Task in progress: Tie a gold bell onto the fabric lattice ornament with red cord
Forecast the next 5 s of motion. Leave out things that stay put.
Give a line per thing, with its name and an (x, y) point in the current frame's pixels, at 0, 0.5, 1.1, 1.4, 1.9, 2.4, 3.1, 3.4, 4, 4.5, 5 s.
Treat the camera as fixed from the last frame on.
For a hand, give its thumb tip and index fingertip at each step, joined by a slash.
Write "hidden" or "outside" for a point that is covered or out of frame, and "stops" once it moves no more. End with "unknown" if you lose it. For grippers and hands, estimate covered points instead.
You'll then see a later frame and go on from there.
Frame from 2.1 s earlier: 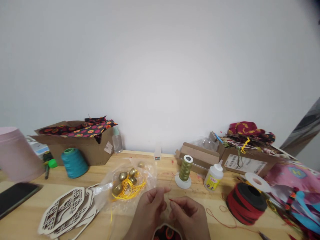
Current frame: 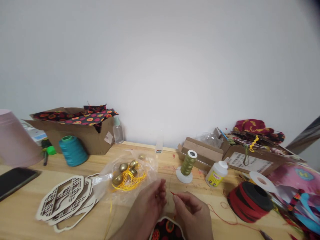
left hand: (164, 185)/(164, 187) (162, 180)/(165, 187) (161, 187)/(164, 187) (163, 188)/(165, 189) (170, 195)/(168, 188) (172, 195)/(168, 188) stops
right hand: (173, 197)/(170, 198) (175, 197)/(172, 200) (175, 199)/(172, 202) (175, 200)/(173, 202) (177, 202)/(176, 207) (178, 203)/(176, 207) (176, 202)/(175, 207) (176, 201)/(174, 206) (174, 202)/(171, 200) (174, 199)/(171, 207) (173, 201)/(170, 205)

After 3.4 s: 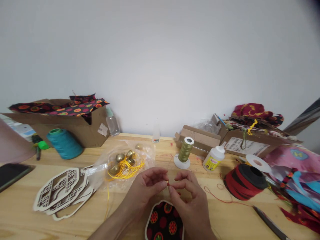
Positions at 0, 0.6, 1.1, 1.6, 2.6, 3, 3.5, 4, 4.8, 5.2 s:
left hand: (168, 183)/(166, 172) (167, 181)/(165, 171) (167, 182)/(165, 171) (167, 183)/(165, 171) (167, 183)/(166, 170) (167, 184)/(166, 171) (166, 182)/(166, 174) (165, 182)/(167, 179) (163, 184)/(172, 182) (161, 181)/(169, 180)
right hand: (172, 186)/(170, 191) (170, 187)/(167, 185) (170, 185)/(167, 192) (169, 186)/(167, 190) (170, 185)/(165, 188) (169, 185)/(164, 185) (168, 185)/(166, 185) (172, 181)/(168, 191) (168, 184)/(165, 189) (166, 186)/(164, 187)

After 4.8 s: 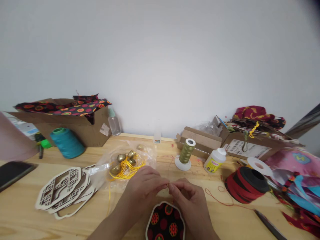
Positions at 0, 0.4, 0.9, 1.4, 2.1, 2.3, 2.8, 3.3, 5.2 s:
patterned fabric lattice ornament: (166, 223) (166, 223) (166, 223) (159, 227) outside outside outside outside (149, 219)
red cord: (169, 185) (167, 185) (167, 183) (165, 192) (175, 197) (176, 197) (175, 190) (174, 187) (161, 190)
left hand: (164, 185)/(173, 183) (162, 182)/(171, 181) (159, 179)/(163, 172) (161, 184)/(168, 179) (174, 220)/(182, 229) (167, 219)/(175, 225) (184, 211)/(194, 223) (172, 213)/(176, 194) (164, 197)/(158, 195)
right hand: (169, 186)/(166, 190) (168, 187)/(165, 188) (171, 188)/(169, 189) (167, 186)/(162, 182) (173, 185)/(171, 191) (179, 179)/(179, 184) (179, 166)/(176, 170) (178, 153)/(176, 155) (160, 195)/(149, 198)

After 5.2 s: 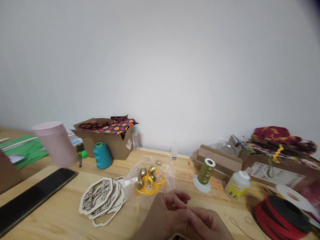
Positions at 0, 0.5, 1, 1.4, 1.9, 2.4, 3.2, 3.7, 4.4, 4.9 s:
patterned fabric lattice ornament: (178, 237) (180, 238) (182, 239) outside (187, 239) (188, 237) (190, 235) (188, 231) (185, 235) (183, 236)
red cord: (187, 208) (183, 209) (183, 208) (174, 221) (181, 203) (183, 204) (187, 202) (188, 205) (185, 210) (182, 208)
gold bell: (153, 178) (153, 178) (153, 175) (153, 175) (164, 170) (170, 180) (171, 176) (175, 188) (180, 193) (182, 194)
left hand: (191, 216)/(185, 213) (179, 201)/(181, 203) (153, 174)/(155, 180) (154, 178)/(154, 182) (157, 174)/(167, 168) (163, 181)/(172, 176) (169, 183)/(173, 181) (174, 184)/(173, 180) (178, 189)/(178, 185) (180, 189)/(179, 184)

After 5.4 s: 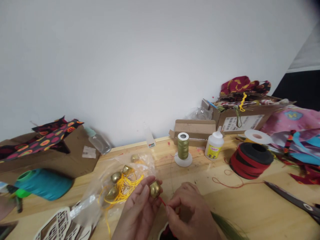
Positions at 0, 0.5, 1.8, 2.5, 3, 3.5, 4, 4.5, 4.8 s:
patterned fabric lattice ornament: (167, 233) (168, 235) (172, 233) (172, 234) (174, 237) (174, 233) outside hidden hidden
gold bell: (155, 189) (155, 189) (160, 194) (159, 193) (161, 195) (160, 197) (158, 211) hidden hidden
left hand: (151, 186)/(152, 178) (151, 185)/(152, 177) (162, 201)/(158, 186) (161, 201)/(157, 184) (162, 203)/(159, 185) (158, 195)/(160, 198) (145, 209)/(150, 226) unknown
right hand: (172, 206)/(173, 216) (173, 208)/(173, 218) (167, 204)/(161, 202) (163, 205)/(161, 188) (166, 204)/(157, 185) (162, 210)/(159, 191) (164, 217)/(162, 206) outside unknown

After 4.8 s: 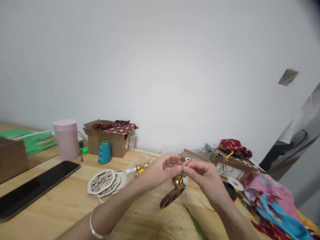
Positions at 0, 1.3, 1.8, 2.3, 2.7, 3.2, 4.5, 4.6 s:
patterned fabric lattice ornament: (173, 197) (164, 217) (166, 207) (165, 206) (164, 206) (164, 205) (161, 207) (161, 207)
red cord: (186, 166) (174, 185) (173, 184) (171, 183) (167, 187) (167, 185) (166, 188) (166, 188)
gold bell: (178, 180) (169, 198) (170, 195) (170, 196) (169, 195) (170, 195) (168, 199) (168, 198)
left hand: (183, 169)/(187, 165) (172, 205)/(176, 207) (172, 186)/(171, 188) (172, 187)/(171, 186) (167, 183)/(170, 187) (164, 178)/(169, 184) (158, 172)/(160, 173) (151, 168)/(155, 170)
right hand: (183, 169)/(180, 172) (171, 189)/(171, 195) (171, 187)/(169, 195) (169, 188)/(168, 193) (169, 187)/(169, 192) (169, 186)/(168, 192) (167, 190)/(166, 197) (166, 190)/(165, 196)

